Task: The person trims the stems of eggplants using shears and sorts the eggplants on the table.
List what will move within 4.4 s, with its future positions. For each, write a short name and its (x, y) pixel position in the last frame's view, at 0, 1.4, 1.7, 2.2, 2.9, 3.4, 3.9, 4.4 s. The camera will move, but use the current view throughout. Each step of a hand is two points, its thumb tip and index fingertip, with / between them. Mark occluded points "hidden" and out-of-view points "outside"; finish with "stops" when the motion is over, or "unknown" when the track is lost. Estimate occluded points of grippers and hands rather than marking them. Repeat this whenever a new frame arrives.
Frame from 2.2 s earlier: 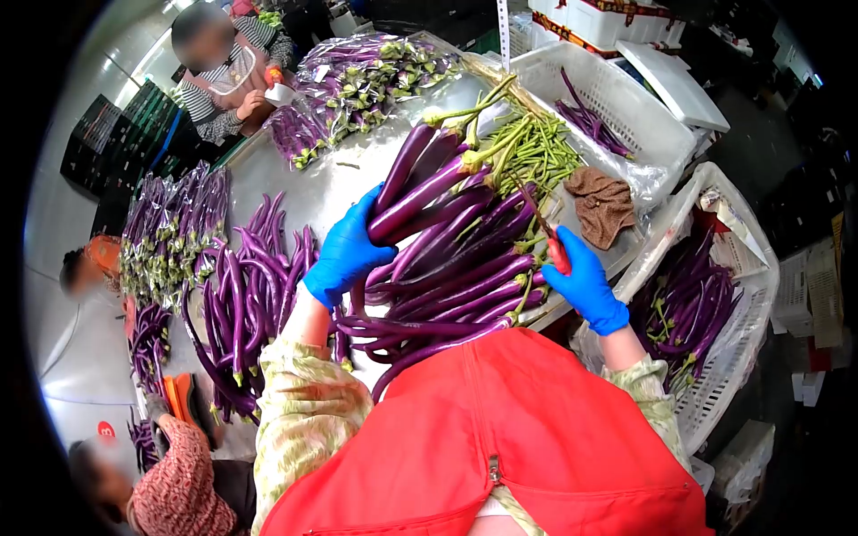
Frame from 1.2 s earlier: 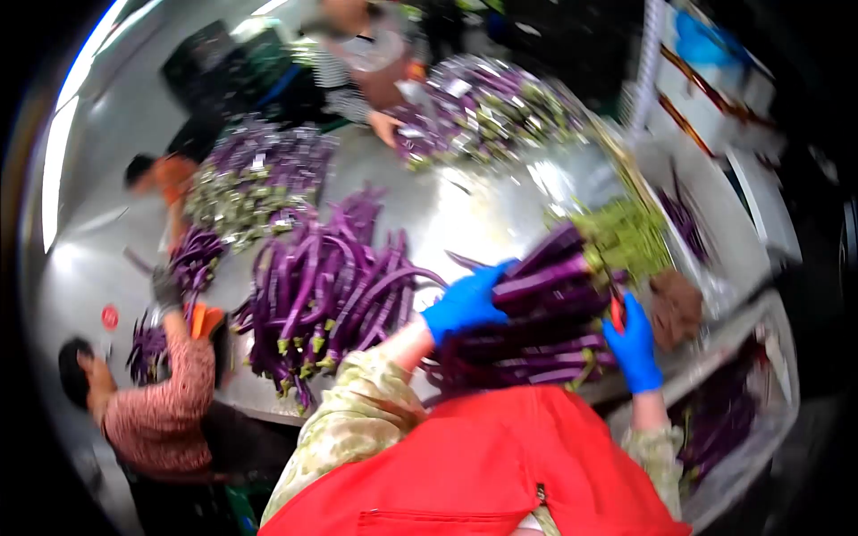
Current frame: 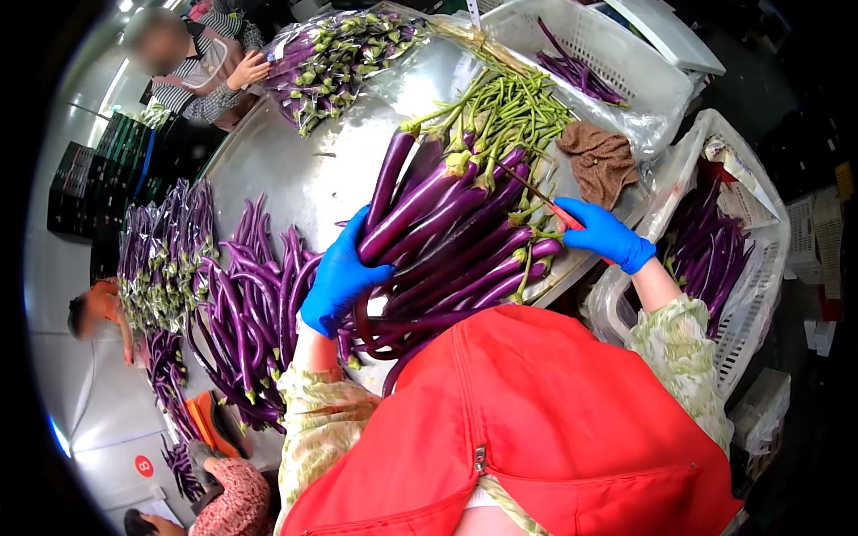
red-handled shears: (552, 206) (548, 193) (557, 205) (538, 194) (515, 215) (512, 212) (529, 177) (513, 169)
bunch of purple eggplants: (405, 208) (428, 231) (422, 221) (432, 229) (436, 223) (428, 228) (160, 327) (217, 379)
left hand: (394, 268)/(375, 206) (404, 290)/(390, 227) (403, 283)/(389, 221) (412, 289)/(400, 225) (415, 279)/(403, 218) (412, 281)/(398, 223) (163, 311)/(157, 312) (198, 356)/(208, 347)
right hand: (566, 237)/(553, 203) (564, 220)/(550, 199) (570, 234)/(557, 206) (552, 222)/(539, 196) (523, 252)/(509, 238) (507, 236)/(499, 220) (526, 201)/(512, 183) (504, 205)/(499, 181)

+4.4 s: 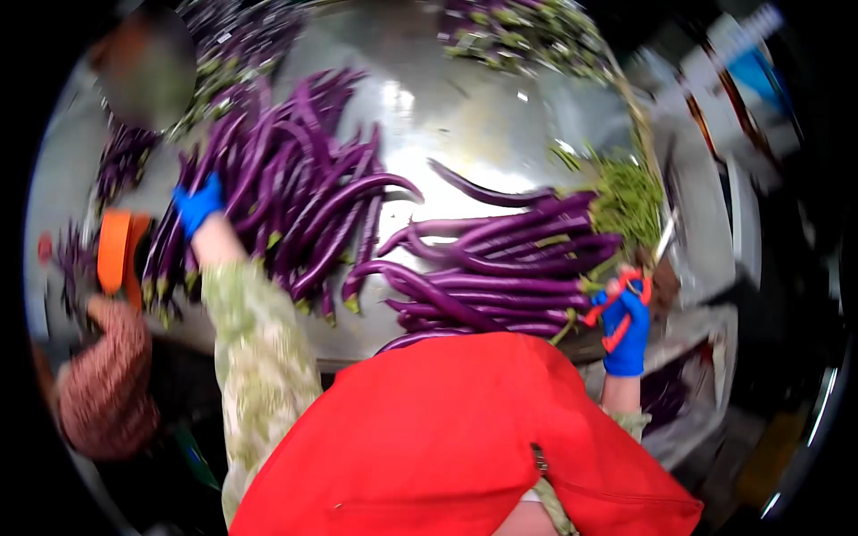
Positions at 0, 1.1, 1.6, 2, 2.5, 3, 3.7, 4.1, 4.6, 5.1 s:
red-handled shears: (646, 273) (642, 314) (642, 309) (642, 311) (641, 309) (638, 306) (622, 268) (623, 269) (613, 270) (601, 231)
bunch of purple eggplants: hidden (527, 202) (565, 155) (529, 232) (531, 209) (525, 221) (555, 206) (561, 209) (524, 170) (543, 195)
left hand: (178, 182)/(192, 177) (548, 209)/(536, 202) (576, 177)/(567, 162) (533, 257)/(525, 235) (524, 235)/(524, 218) (521, 247)/(521, 216) (547, 256)/(552, 189) (551, 267)/(554, 198) (521, 228)/(514, 184) (536, 244)/(530, 190)
right hand: (624, 292)/(625, 267) (625, 325)/(624, 307) (627, 322)/(624, 302) (629, 325)/(624, 304) (629, 322)/(625, 303) (624, 320)/(620, 301) (611, 295)/(628, 258) (615, 293)/(626, 263) (599, 301)/(594, 276) (591, 259)/(575, 230)

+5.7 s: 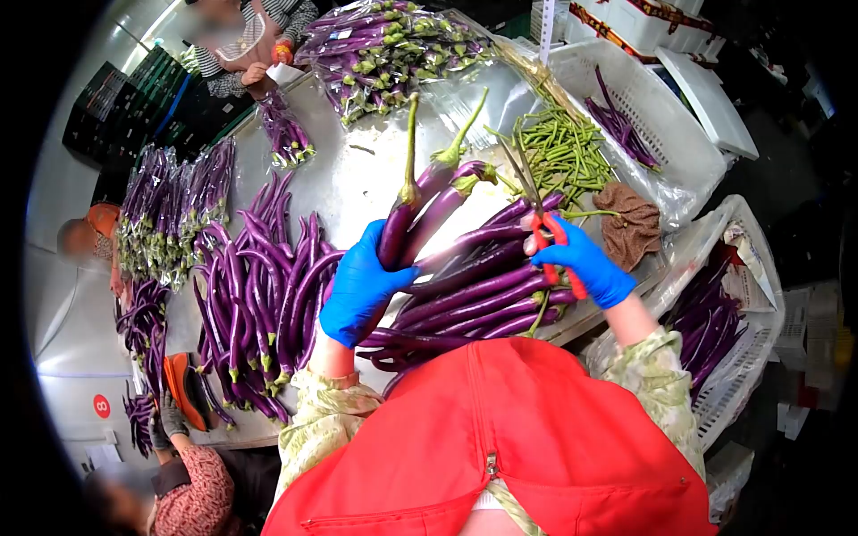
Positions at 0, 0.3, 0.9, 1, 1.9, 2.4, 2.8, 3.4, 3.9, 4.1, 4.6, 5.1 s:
red-handled shears: (540, 214) (553, 222) (564, 245) (555, 250) (574, 202) (574, 215) (632, 253) (623, 266) (621, 266) (626, 267) (600, 219) (606, 230)
bunch of purple eggplants: (416, 225) (455, 248) (458, 255) (462, 257) (225, 203) (198, 343) hidden hidden hidden hidden hidden hidden
bunch of purple eggplants: hidden hidden hidden hidden hidden (491, 241) (491, 241) (515, 225) (516, 243) (484, 209) (460, 197) (456, 204)
left hand: (418, 269)/(400, 230) (444, 295)/(437, 243) (450, 288)/(438, 246) (452, 289)/(442, 249) (251, 222)/(241, 193) (184, 346)/(185, 332) (430, 259)/(429, 221) (533, 240)/(523, 227) (520, 263)/(520, 241) (490, 236)/(492, 206) (459, 235)/(460, 197) (450, 241)/(454, 204)
right hand: (540, 254)/(526, 227) (566, 256)/(545, 230) (576, 272)/(560, 239) (571, 278)/(554, 241) (566, 237)/(560, 201) (569, 240)/(569, 214) (612, 277)/(611, 251) (606, 286)/(606, 266) (602, 288)/(604, 265) (608, 292)/(612, 265) (590, 259)/(584, 221) (602, 262)/(596, 236)

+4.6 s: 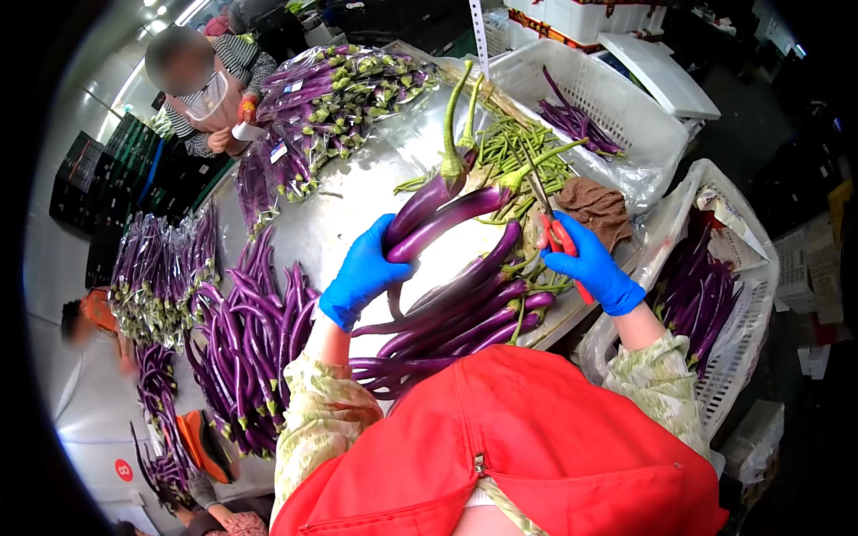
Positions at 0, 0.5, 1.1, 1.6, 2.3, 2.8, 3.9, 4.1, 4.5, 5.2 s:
red-handled shears: (550, 218) (560, 227) (535, 211) (560, 210) (562, 210) (550, 203) (593, 276) (587, 272) (587, 270) (515, 275)
bunch of purple eggplants: (422, 225) (419, 232) (435, 261) (434, 258) (457, 263) (157, 357) hidden hidden hidden hidden
bunch of purple eggplants: hidden hidden hidden hidden hidden (428, 305) (446, 289) (452, 294) (465, 301) (396, 259)
left hand: (417, 261)/(413, 227) (410, 269)/(409, 234) (419, 296)/(431, 244) (418, 297)/(433, 246) (432, 295)/(441, 259) (134, 364)/(135, 357) (414, 315)/(413, 298) (428, 327)/(428, 301) (446, 336)/(445, 311) (392, 309)/(381, 275)
right hand: (546, 259)/(536, 224) (562, 259)/(553, 235) (549, 253)/(517, 225) (560, 247)/(545, 223) (571, 233)/(558, 200) (549, 234)/(534, 207) (581, 304)/(574, 280) (576, 300)/(567, 277) (578, 295)/(568, 275) (519, 306)/(511, 277)

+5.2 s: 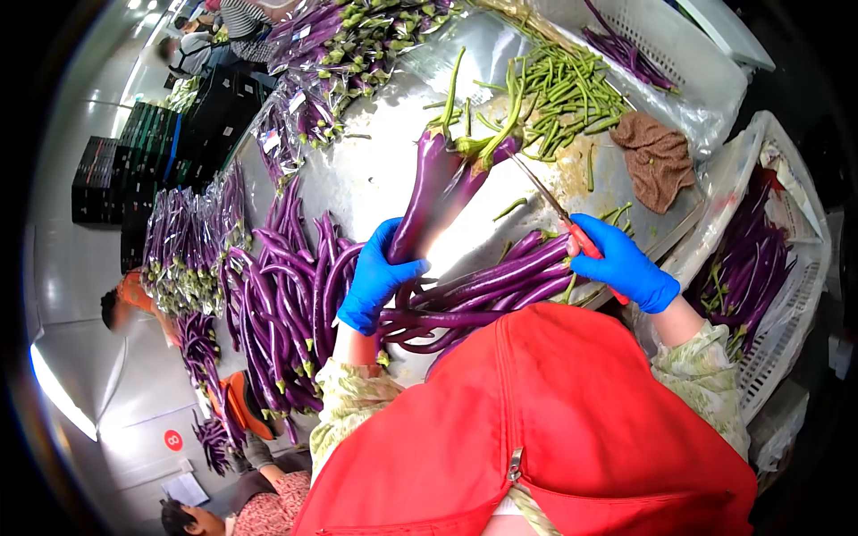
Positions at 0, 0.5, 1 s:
red-handled shears: (570, 225) (546, 209) (566, 203)
bunch of purple eggplants: (429, 208) (442, 217) (448, 216)
left hand: (428, 265)/(414, 226) (433, 280)/(430, 234) (437, 273)/(428, 235)
right hand: (574, 263)/(565, 227) (552, 248)/(540, 213) (572, 240)/(563, 205)

